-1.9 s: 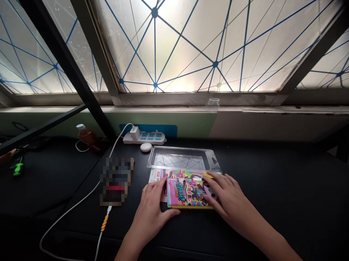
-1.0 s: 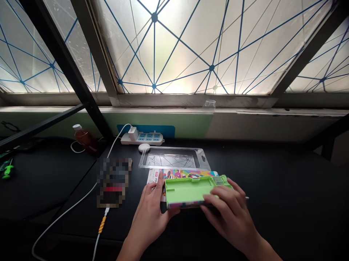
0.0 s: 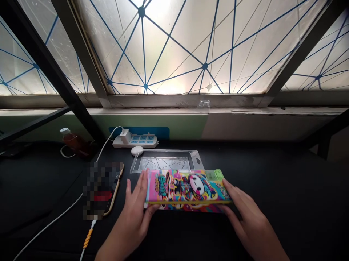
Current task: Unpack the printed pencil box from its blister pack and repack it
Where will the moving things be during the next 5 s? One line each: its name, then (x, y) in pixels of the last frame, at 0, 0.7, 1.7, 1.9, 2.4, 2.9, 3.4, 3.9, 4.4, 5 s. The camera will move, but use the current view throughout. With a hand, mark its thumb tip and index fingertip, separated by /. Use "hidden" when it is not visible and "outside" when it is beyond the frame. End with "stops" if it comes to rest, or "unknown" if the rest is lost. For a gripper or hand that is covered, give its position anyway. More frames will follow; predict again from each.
colorful cartoon pencil box: (188, 188) (169, 162) (167, 161) (168, 164) (176, 172) (176, 172) (176, 172) (172, 179) (174, 178) hidden
clear plastic blister tray: (166, 162) (166, 162) (169, 165) (168, 168) (175, 174) (175, 174) (175, 174) (173, 184) (168, 181) hidden
printed cardboard backing card: (183, 208) (183, 208) (189, 223) (218, 237) (232, 181) (238, 179) (226, 177) (215, 183) (213, 182) (212, 186)
left hand: (152, 198)/(148, 173) (146, 169)/(144, 159) (170, 160)/(170, 152) (167, 162)/(170, 155) (176, 170)/(176, 162) (176, 170)/(176, 162) (178, 170)/(178, 162) (172, 163)/(168, 150) (165, 157)/(160, 145) (171, 161)/(172, 160)
right hand: (224, 203)/(225, 181) (189, 175)/(189, 159) (182, 188)/(189, 186) (202, 185)/(208, 185) (220, 162)/(228, 166) (229, 158)/(231, 163) (220, 156)/(224, 162) (211, 164)/(212, 164) (211, 168)/(212, 161) (212, 168)/(213, 162)

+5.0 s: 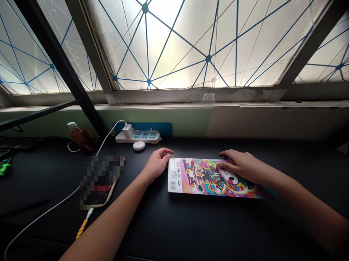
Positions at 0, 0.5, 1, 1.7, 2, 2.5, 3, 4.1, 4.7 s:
colorful cartoon pencil box: hidden hidden hidden (190, 168) (190, 169) (200, 172) (195, 162) (171, 167) (174, 167)
clear plastic blister tray: hidden hidden hidden (191, 170) (192, 172) (202, 172) (197, 163) (170, 169) (173, 170)
printed cardboard backing card: (215, 178) (216, 178) (196, 158) (190, 185) (189, 186) (202, 174) (197, 156) (210, 165) (217, 164)
left hand: (172, 155)/(173, 154) (177, 158)/(175, 154) (161, 139)/(172, 147) (170, 180)/(176, 155) (172, 185)/(177, 158) (180, 186)/(191, 155) (178, 167)/(177, 153) (182, 185)/(177, 152) (185, 179)/(177, 154)
right hand: (216, 163)/(218, 159) (230, 169)/(232, 169) (221, 153)/(233, 149) (220, 181)/(228, 172) (218, 185)/(211, 160) (219, 164)/(217, 154) (217, 168)/(219, 160) (215, 174)/(224, 176) (195, 187)/(188, 168)

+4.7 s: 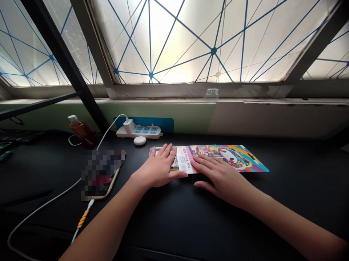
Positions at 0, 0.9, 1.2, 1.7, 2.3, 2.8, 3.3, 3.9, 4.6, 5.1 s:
colorful cartoon pencil box: (175, 162) (176, 164) (169, 160) (179, 158) (186, 160) (182, 160) (184, 161) (183, 177) (190, 198) (195, 197)
clear plastic blister tray: (174, 165) (177, 166) (171, 161) (181, 159) (188, 162) (182, 158) stops
printed cardboard backing card: (219, 159) (244, 168) (263, 170) (219, 194) (200, 195) (187, 179) stops
left hand: (187, 173)/(179, 149) (182, 174)/(177, 156) (175, 167)/(169, 154) (181, 161)/(181, 152) (186, 165)/(186, 155) (182, 165)/(175, 154) (184, 166)/(175, 152) (160, 178)/(166, 166) (158, 212)/(156, 175) unknown
right hand: (196, 182)/(190, 163) (210, 174)/(196, 163) (226, 168)/(206, 160) (176, 249)/(170, 206) (160, 205)/(162, 204) (189, 164)/(191, 154) (192, 169)/(191, 153) (214, 184)/(201, 173) (201, 214)/(193, 193) (227, 170)/(220, 159)

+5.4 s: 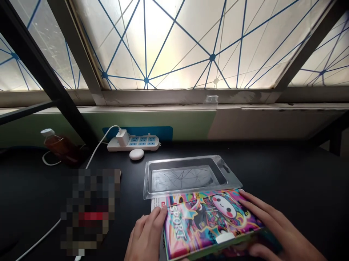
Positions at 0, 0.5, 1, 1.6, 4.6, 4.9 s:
colorful cartoon pencil box: (210, 223) (220, 228) (219, 224) (207, 222) (216, 198) (196, 168)
right hand: (251, 235)/(242, 202) (251, 212)/(240, 195) (242, 205)/(244, 204) (198, 253)/(194, 203) unknown

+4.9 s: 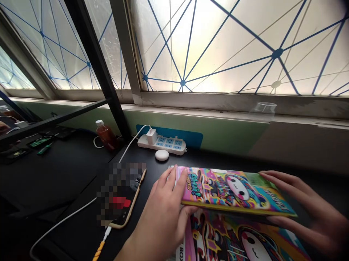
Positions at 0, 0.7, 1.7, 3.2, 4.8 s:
colorful cartoon pencil box: (229, 191) (218, 189) (219, 209) stops
printed cardboard backing card: (234, 239) (234, 239) hidden (297, 224) (325, 232)
left hand: (187, 203)/(187, 170) (189, 201)/(190, 178) (218, 193)/(209, 173) (223, 213)/(210, 190) (228, 219)/(216, 192)
right hand: (268, 209)/(259, 185) (253, 243)/(239, 220) unknown

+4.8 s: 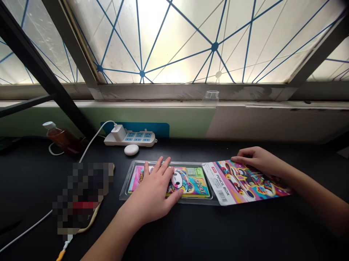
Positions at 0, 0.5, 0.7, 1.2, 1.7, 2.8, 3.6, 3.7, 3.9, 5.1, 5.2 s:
colorful cartoon pencil box: (173, 181) (173, 181) (173, 181) hidden hidden (193, 196) (190, 197) (191, 196) (189, 195) hidden hidden
clear plastic blister tray: (174, 183) (174, 183) (174, 183) hidden hidden (197, 196) (193, 198) (194, 198) (192, 195) hidden hidden
printed cardboard backing card: (246, 181) (226, 190) (222, 191) (195, 187) (202, 186) (204, 204) (193, 220) (193, 220) (192, 193) (189, 201) (188, 200)
left hand: (183, 190)/(177, 172) (192, 194)/(188, 170) (160, 197)/(152, 167) (148, 212)/(139, 182) (148, 195)/(145, 174) (126, 208)/(136, 200) (144, 218)/(147, 190) (144, 217)/(148, 190) (142, 220)/(143, 189) (139, 216)/(145, 191) (140, 218)/(143, 187)
right hand: (229, 159)/(238, 167) (211, 163)/(215, 165) (226, 181)/(220, 169) (182, 256)/(169, 191) (233, 168)/(227, 167) (244, 200)/(241, 197) (231, 213)/(218, 177) (230, 212)/(218, 177) (228, 201)/(224, 172) (234, 210)/(218, 193) (227, 213)/(212, 191)

